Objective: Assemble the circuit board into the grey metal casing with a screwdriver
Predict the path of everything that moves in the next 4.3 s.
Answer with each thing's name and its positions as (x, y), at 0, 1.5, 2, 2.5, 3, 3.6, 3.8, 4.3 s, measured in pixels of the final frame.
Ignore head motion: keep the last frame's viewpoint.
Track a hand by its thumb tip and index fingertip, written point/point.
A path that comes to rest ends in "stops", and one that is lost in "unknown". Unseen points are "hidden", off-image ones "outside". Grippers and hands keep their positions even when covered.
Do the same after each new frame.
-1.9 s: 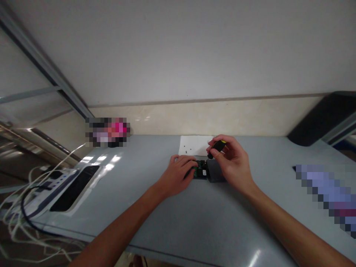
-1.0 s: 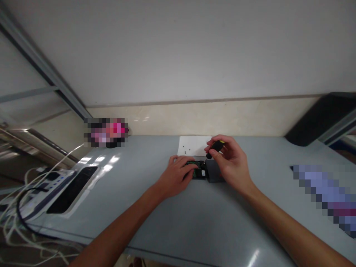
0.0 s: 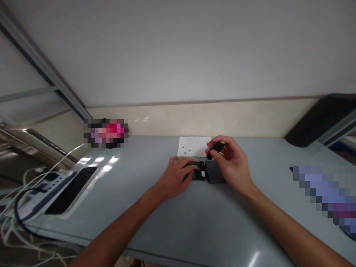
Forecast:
right hand: (209, 150)/(213, 142) (210, 151)/(212, 143) (209, 152)/(212, 143) (208, 151)/(209, 150) (213, 145)/(214, 143) (219, 143)/(217, 140) (214, 145)/(219, 145) (212, 148)/(216, 146)

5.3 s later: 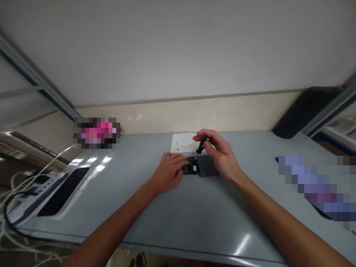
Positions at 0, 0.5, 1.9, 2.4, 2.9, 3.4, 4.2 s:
left hand: (180, 168)/(190, 165) (181, 169)/(191, 166) (180, 169)/(191, 166) (179, 168)/(189, 165) (180, 168)/(190, 165) (181, 167)/(189, 163) (189, 171)/(192, 161)
right hand: (204, 141)/(198, 134) (203, 142)/(200, 139) (203, 142)/(202, 133) (199, 144)/(202, 136) (199, 146)/(202, 134) (197, 148)/(200, 136) (197, 149)/(199, 136)

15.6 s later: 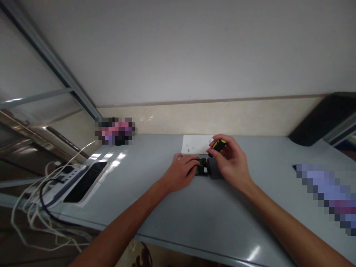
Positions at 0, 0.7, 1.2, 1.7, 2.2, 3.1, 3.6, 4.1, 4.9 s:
black and yellow screwdriver: (215, 149) (215, 150) (214, 150) (214, 149) (214, 150) (214, 149) (215, 149) (216, 147) (225, 145)
left hand: (195, 168)/(201, 166) (195, 168)/(201, 166) (195, 168)/(202, 166) (195, 167)/(201, 166) (198, 169)/(202, 164) (200, 172)/(202, 164) (201, 172)/(203, 164) (198, 168)/(200, 164) (195, 152)/(195, 153)
right hand: (209, 150)/(212, 139) (209, 151)/(213, 139) (209, 151)/(212, 139) (209, 150)/(212, 139) (208, 151)/(212, 139) (209, 150)/(212, 139) (209, 150)/(213, 139) (212, 147)/(219, 137) (228, 137)/(238, 135)

